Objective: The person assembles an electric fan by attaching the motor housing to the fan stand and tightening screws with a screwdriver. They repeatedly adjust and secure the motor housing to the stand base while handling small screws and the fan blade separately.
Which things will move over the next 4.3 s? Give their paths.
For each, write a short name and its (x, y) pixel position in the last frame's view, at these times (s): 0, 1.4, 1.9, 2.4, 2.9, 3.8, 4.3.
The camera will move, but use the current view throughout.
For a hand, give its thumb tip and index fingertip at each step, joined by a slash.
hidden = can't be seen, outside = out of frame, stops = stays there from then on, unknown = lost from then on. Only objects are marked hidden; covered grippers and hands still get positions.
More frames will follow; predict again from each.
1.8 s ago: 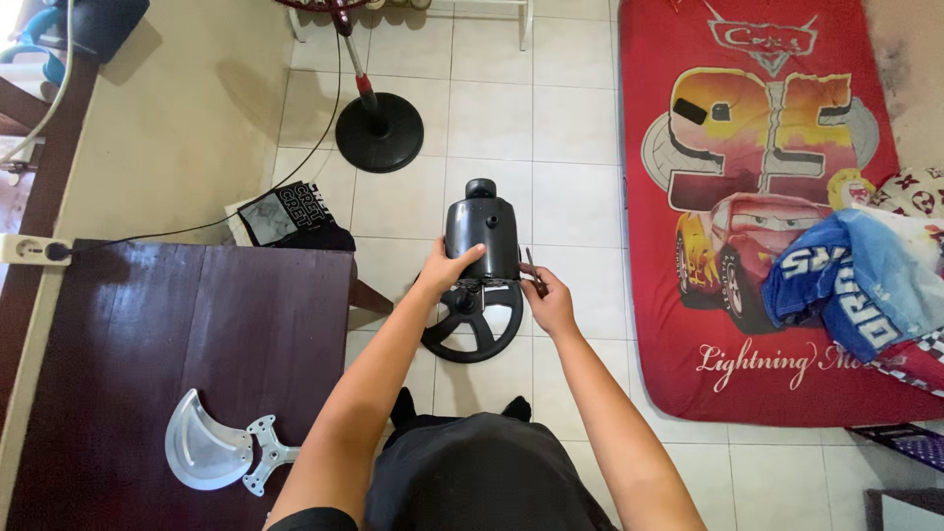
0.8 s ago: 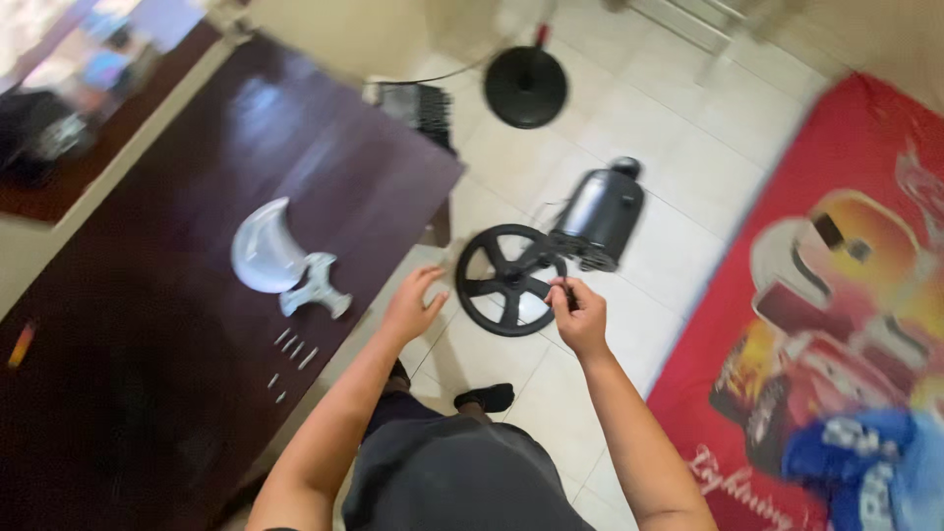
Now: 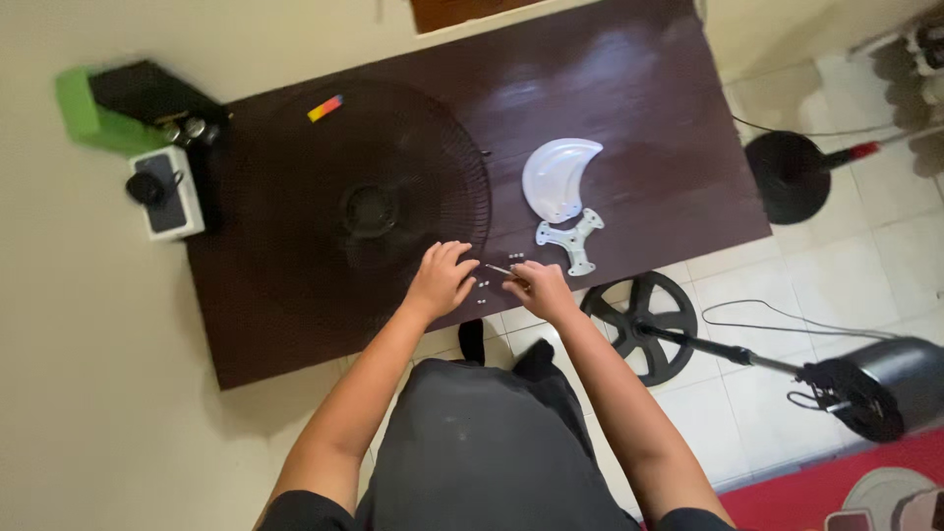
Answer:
screwdriver with amber handle: (506, 273) (654, 351) (762, 468) (817, 475) (805, 446) (802, 437) (807, 437)
small silver screw: hidden (642, 344) (776, 464) (807, 452) (815, 408) (822, 400) (823, 398)
left hand: (471, 281)/(474, 263) (638, 352)/(645, 343) (769, 464)/(777, 461) (806, 447)/(806, 443) (817, 392)/(813, 397) (825, 388)/(823, 397) (824, 387)/(823, 395)
right hand: (507, 284)/(515, 280) (635, 345)/(633, 346) (752, 453)/(745, 451) (810, 467)/(805, 457) (811, 442)/(810, 429) (812, 428)/(811, 423) (815, 428)/(815, 422)

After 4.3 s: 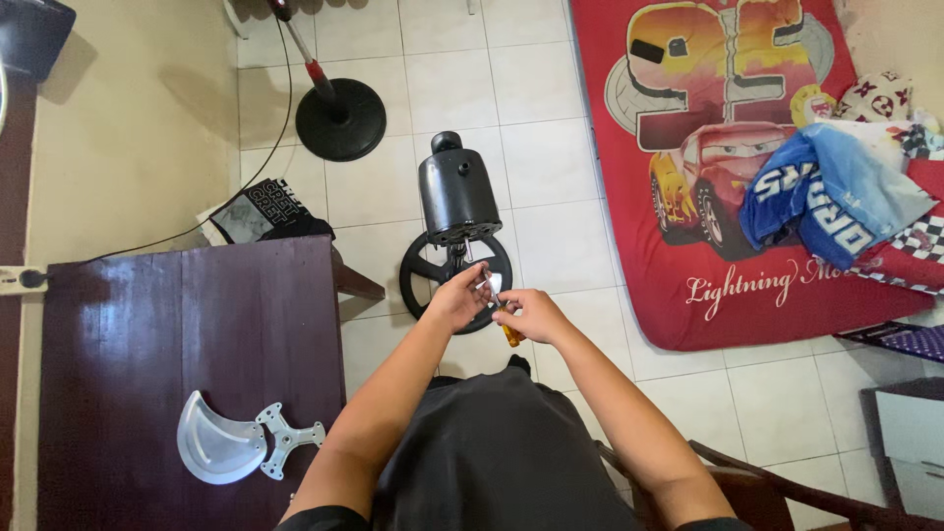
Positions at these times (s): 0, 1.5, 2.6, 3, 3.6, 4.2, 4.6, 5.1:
screwdriver with amber handle: (504, 320) (495, 294) (495, 288) (493, 288) (495, 281) stops
small silver screw: (485, 268) (486, 247) (484, 244) hidden hidden hidden hidden hidden
left hand: (475, 267)/(484, 266) (480, 245)/(482, 246) (478, 244)/(481, 242) (481, 241)/(480, 242) (478, 239)/(474, 245) (475, 241)/(481, 248) stops
right hand: (495, 317)/(495, 302) (485, 288)/(487, 275) (484, 282)/(488, 272) (483, 280)/(485, 270) (487, 279)/(495, 276) (494, 276)/(500, 274) (500, 274)/(496, 282) (498, 281)/(501, 284)

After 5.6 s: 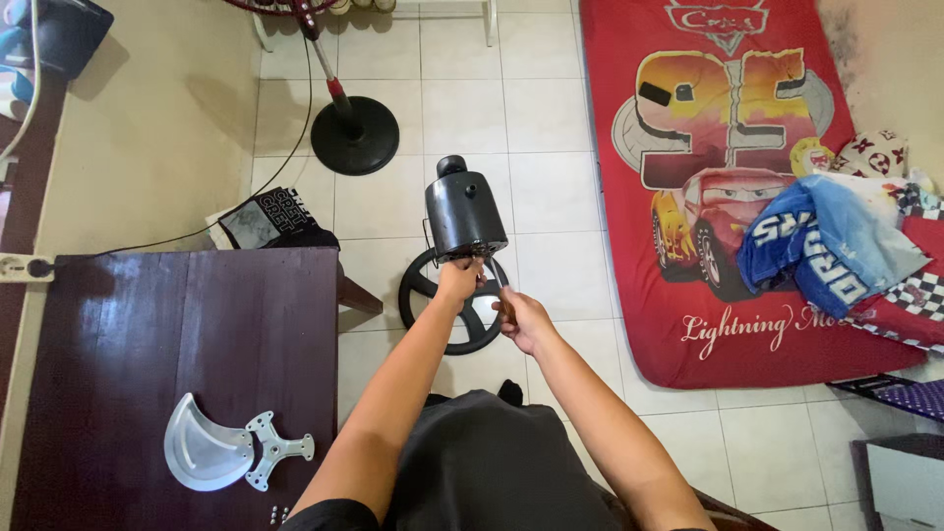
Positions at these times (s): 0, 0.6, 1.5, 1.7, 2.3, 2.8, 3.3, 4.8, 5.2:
screwdriver with amber handle: (501, 291) (502, 294) (499, 294) (503, 295) (503, 295) (503, 291) (499, 292) (511, 257) (510, 255)
right hand: (509, 293)/(502, 300) (507, 291)/(498, 299) (502, 295)/(500, 302) (512, 292)/(501, 300) (513, 291)/(502, 302) (513, 284)/(501, 297) (504, 291)/(500, 297) (506, 257)/(509, 244) (502, 259)/(506, 254)

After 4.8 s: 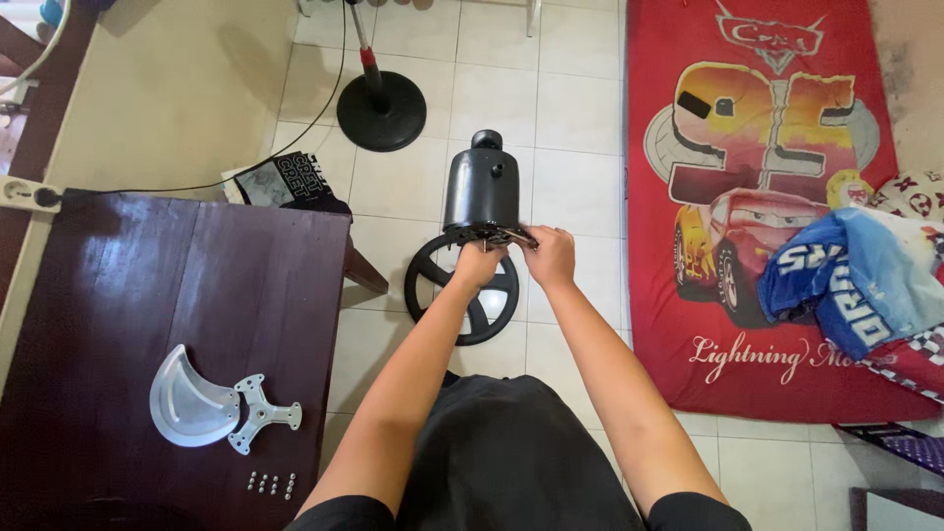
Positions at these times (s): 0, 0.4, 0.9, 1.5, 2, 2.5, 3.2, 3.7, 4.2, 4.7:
right hand: (516, 237)/(521, 224) (512, 238)/(517, 234) (515, 251)/(522, 250) (508, 250)/(512, 247) stops

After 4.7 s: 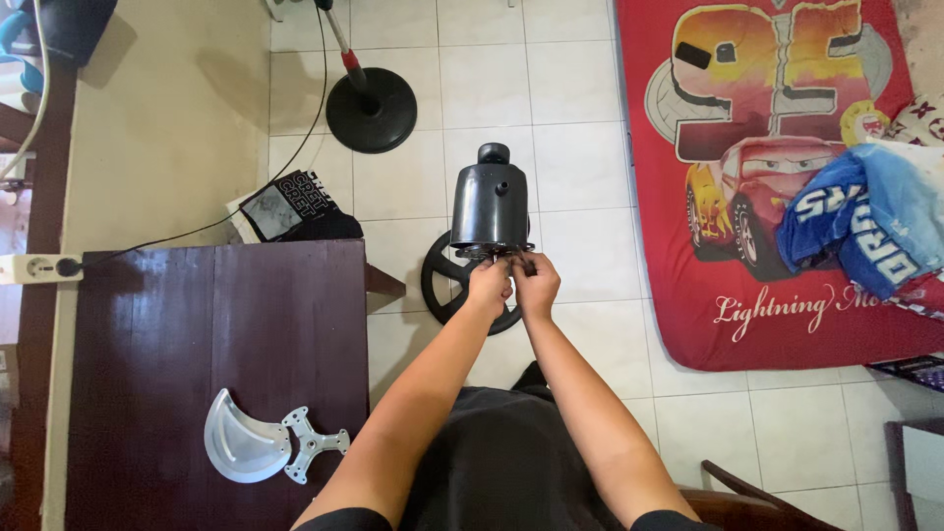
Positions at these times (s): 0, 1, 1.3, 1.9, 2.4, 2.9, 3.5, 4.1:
screwdriver with amber handle: (525, 264) (521, 263) (521, 263) (515, 262) (520, 259) (531, 305) (554, 296) (553, 237)
left hand: (507, 258)/(507, 259) (505, 264)/(505, 260) (502, 263)/(502, 259) (502, 263)/(507, 263) (504, 253)/(506, 264) (497, 289)/(506, 299) (479, 284)/(476, 288) (475, 258)/(466, 254)
right hand: (516, 259)/(522, 258) (514, 263)/(519, 259) (512, 264)/(517, 259) (509, 260)/(514, 256) (513, 254)/(517, 253) (516, 302)/(521, 299) (542, 284)/(535, 277) (538, 249)/(544, 243)

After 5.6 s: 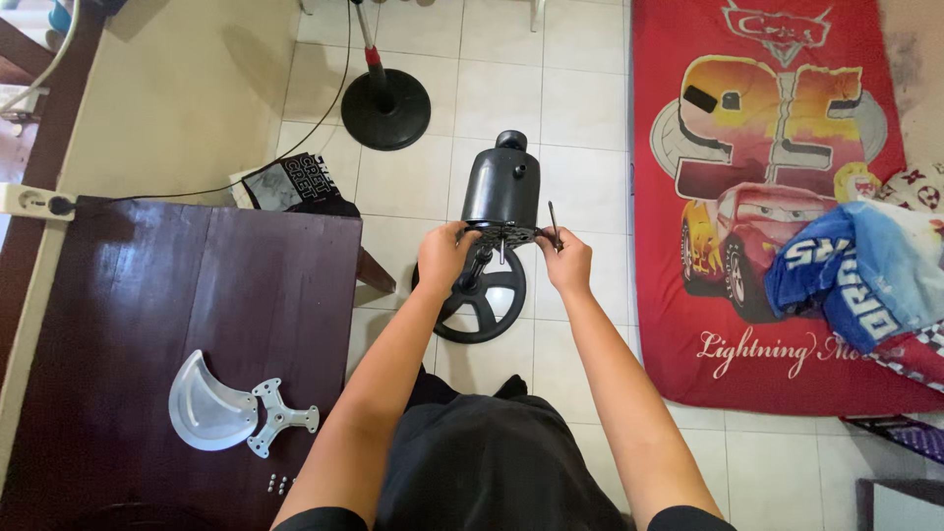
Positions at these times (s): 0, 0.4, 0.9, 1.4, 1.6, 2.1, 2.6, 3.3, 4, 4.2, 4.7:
screwdriver with amber handle: (555, 229) (555, 263) (508, 306) (494, 297) (494, 298) (489, 302) (489, 301) (484, 285) (485, 274) stops
small silver screw: hidden hidden (471, 272) (472, 259) (474, 255) (473, 263) (472, 261) (477, 254) (481, 247) stops
left hand: (478, 232)/(465, 227) (446, 264)/(451, 250) (457, 270)/(465, 273) (461, 259)/(469, 259) (464, 260)/(470, 256) (465, 259)/(474, 256) (462, 256)/(472, 259) (469, 253)/(478, 253) (475, 248)/(479, 247) stops
right hand: (539, 236)/(544, 231) (543, 264)/(540, 270) (496, 314)/(495, 319) (493, 312)/(484, 307) (496, 313)/(484, 307) (489, 314)/(483, 298) (486, 311)/(482, 296) (480, 299)/(478, 288) (479, 281)/(478, 272) stops

